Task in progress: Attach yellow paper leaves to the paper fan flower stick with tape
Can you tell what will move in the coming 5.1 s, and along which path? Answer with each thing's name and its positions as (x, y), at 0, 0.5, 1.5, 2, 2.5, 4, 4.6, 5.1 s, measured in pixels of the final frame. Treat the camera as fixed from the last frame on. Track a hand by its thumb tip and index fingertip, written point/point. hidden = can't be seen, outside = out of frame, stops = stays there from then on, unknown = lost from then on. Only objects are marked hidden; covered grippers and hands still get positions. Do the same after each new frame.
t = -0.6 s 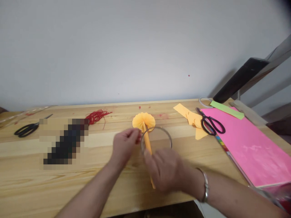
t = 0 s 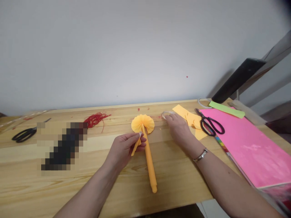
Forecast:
yellow paper leaf: (135, 147) (137, 148) (141, 152) (145, 141) (146, 142) (138, 139) (145, 139) (146, 140)
left hand: (141, 134)/(143, 137) (144, 136)/(146, 139) (149, 139)/(151, 139) (147, 141)/(151, 145) (147, 142)/(150, 149) (142, 136)/(143, 131) (146, 142)/(149, 137) (148, 144)/(152, 139)
right hand: (172, 122)/(165, 119) (159, 127)/(157, 125) (152, 139)/(150, 141) (150, 140)/(150, 142) (152, 141)/(149, 143) (155, 126)/(155, 130) (153, 135)/(150, 128) (152, 136)/(149, 130)

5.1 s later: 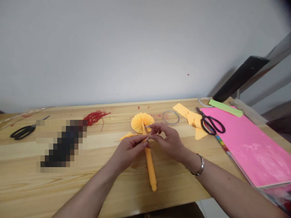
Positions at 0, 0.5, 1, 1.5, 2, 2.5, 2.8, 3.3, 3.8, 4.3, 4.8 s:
yellow paper leaf: (146, 138) (145, 131) (147, 133) (148, 136) (146, 134) (142, 131) (145, 130) (147, 131) (148, 134) (155, 143) (155, 146)
left hand: (148, 142)/(153, 138) (142, 134)/(144, 132) (140, 134)/(141, 131) (143, 138)/(145, 135) (140, 135)/(141, 132) (140, 133)/(138, 131) (139, 134)/(138, 133) (139, 137)/(143, 135) (141, 138)/(145, 137) (144, 139)/(149, 141) (143, 139)/(149, 140)
right hand: (153, 134)/(150, 128) (156, 128)/(155, 122) (156, 126)/(155, 123) (152, 132)/(151, 127) (153, 132)/(152, 126) (155, 130)/(154, 123) (156, 127)/(157, 120) (155, 129)/(156, 120) (156, 129)/(154, 121) (153, 138)/(150, 133) (152, 140)/(149, 134)

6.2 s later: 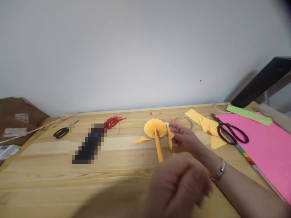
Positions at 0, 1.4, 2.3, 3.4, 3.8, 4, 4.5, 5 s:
yellow paper leaf: (170, 137) (166, 133) (168, 127) (164, 133) (172, 138) (175, 139) hidden hidden
yellow paper leaf: (141, 140) (141, 140) (141, 140) (141, 140) (141, 140) (141, 140) (146, 138) (146, 135)
left hand: (185, 161)/(189, 175) (167, 141)/(166, 143) (164, 142)/(163, 139) (163, 138)/(164, 137) (149, 128)/(149, 128) (143, 128)/(143, 129) (141, 139)/(142, 138) (143, 139)/(141, 142)
right hand: (170, 134)/(168, 125) (170, 134)/(168, 122) (170, 132)/(168, 122) (169, 134)/(167, 123) (174, 134)/(170, 122) (178, 136)/(173, 122) (173, 131)/(175, 118) (172, 131)/(172, 120)

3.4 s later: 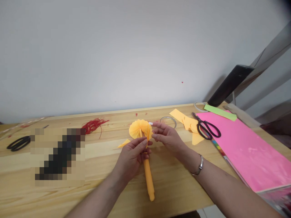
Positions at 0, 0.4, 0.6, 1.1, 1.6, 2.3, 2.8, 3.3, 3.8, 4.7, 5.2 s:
yellow paper fan flower on stick: (146, 161) (146, 161) (146, 161) (146, 161) (146, 161) (146, 161) (146, 161) (146, 161) (146, 161) (146, 161) (144, 153)
yellow paper leaf: (149, 135) (158, 139) (160, 140) hidden hidden (162, 138) stops
yellow paper leaf: (125, 144) (125, 144) (125, 144) (129, 142) (128, 140) (144, 147) (146, 141) (141, 140) (138, 136) (131, 138) (130, 139)
left hand: (147, 141)/(148, 140) (133, 131)/(133, 131) (127, 131)/(128, 132) (126, 143)/(126, 142) (127, 143)/(125, 147) (144, 147)/(147, 150) (142, 143)/(143, 142) (139, 142)/(140, 138) (138, 137)/(138, 128) (136, 134)/(131, 131) (136, 134)/(131, 133)
right hand: (153, 136)/(151, 125) (159, 136)/(155, 124) (163, 137)/(158, 123) (158, 132)/(160, 120) (157, 132)/(157, 121) (153, 134)/(150, 126) (151, 137)/(150, 129) (150, 140)/(147, 132) (151, 138)/(150, 128) (151, 141)/(146, 133) (143, 159)/(144, 135)

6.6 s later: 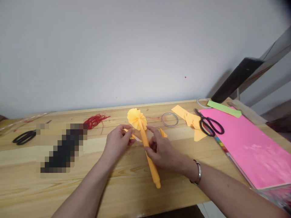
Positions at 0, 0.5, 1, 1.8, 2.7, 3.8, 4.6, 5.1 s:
yellow paper fan flower on stick: (145, 142) (144, 145) (146, 143) (145, 145) (147, 157) stops
yellow paper leaf: (163, 133) (163, 133) (163, 133) (163, 133) (163, 137) (156, 139) (149, 140) (145, 133)
yellow paper leaf: (131, 135) (132, 136) (131, 133) (136, 136) (139, 140) hidden hidden hidden
left hand: (134, 130)/(131, 129) (134, 130)/(133, 129) (135, 128)/(129, 125) (132, 131)/(132, 131) (135, 135)/(135, 131) (152, 140)/(152, 141) (154, 141)/(149, 139) (146, 136)/(140, 134)
right hand: (148, 148)/(146, 127) (147, 152)/(143, 130) (149, 147)/(147, 128) (148, 149)/(145, 129) (164, 129)/(160, 116) (154, 134)/(152, 121) (150, 137)/(150, 125) (152, 135)/(153, 121)

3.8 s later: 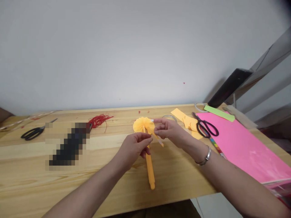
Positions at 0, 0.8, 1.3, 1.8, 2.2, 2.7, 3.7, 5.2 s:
yellow paper fan flower on stick: (149, 157) (149, 157) (149, 157) (149, 157) (149, 157) (149, 157) (149, 157) (143, 141)
yellow paper leaf: (157, 137) (151, 138) (147, 132) (152, 134) (151, 138) (138, 129) (121, 125) (121, 125)
left hand: (153, 138)/(153, 139) (155, 139)/(150, 138) (148, 135)/(142, 133) (151, 137)/(147, 138) (152, 139)/(150, 138) (140, 129)/(139, 131) (144, 138)/(143, 141) (146, 133)/(144, 129)
right hand: (155, 133)/(153, 121) (152, 136)/(151, 125) (153, 134)/(154, 122) (155, 132)/(155, 120) (156, 131)/(155, 121) (155, 132)/(152, 130) (156, 135)/(154, 126) (156, 130)/(148, 130)

